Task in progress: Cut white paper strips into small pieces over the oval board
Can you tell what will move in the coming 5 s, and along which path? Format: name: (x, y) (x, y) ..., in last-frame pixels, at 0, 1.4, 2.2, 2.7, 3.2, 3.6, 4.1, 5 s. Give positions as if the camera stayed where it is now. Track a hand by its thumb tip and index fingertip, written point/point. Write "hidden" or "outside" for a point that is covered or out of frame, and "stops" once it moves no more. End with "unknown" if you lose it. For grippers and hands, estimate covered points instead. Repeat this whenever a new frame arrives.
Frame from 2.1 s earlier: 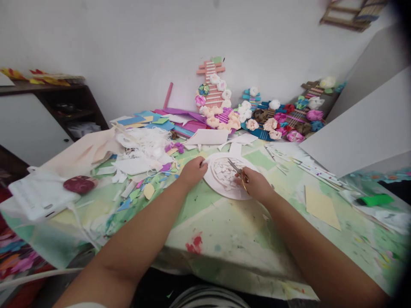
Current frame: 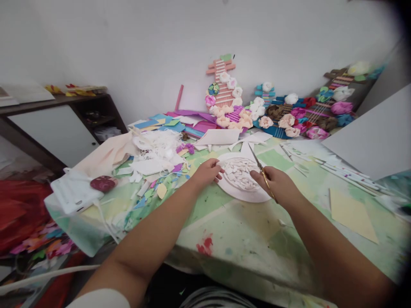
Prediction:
gold-handled scissors: (262, 171) (264, 172) (255, 191) (255, 194) (254, 192) stops
small white paper strip: (218, 164) (226, 167) (244, 182) (244, 183) (244, 184) (246, 184) (243, 184) (240, 177)
left hand: (222, 167)/(224, 168) (232, 168)/(230, 166) (248, 182)/(247, 184) (248, 182)/(243, 185) (249, 184)/(245, 188) (249, 184)/(246, 187) (247, 181)/(244, 185) (246, 180)/(243, 183)
right hand: (253, 173)/(266, 182) (252, 174)/(263, 180) (249, 193)/(260, 203) (248, 195)/(258, 207) (245, 197)/(257, 206) (246, 196)/(258, 204) (245, 190)/(257, 203) (246, 195)/(257, 198)

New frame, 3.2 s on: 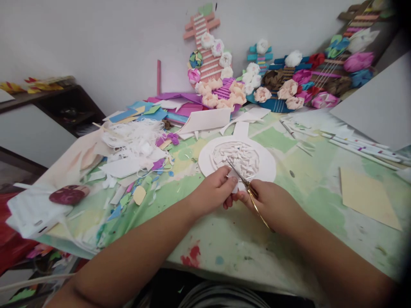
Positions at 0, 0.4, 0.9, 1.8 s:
small white paper strip: (234, 179) (236, 179) (233, 177) (228, 171)
right hand: (236, 194)/(252, 202) (237, 193)/(253, 200) (236, 184)/(253, 197) (237, 191)/(252, 192)

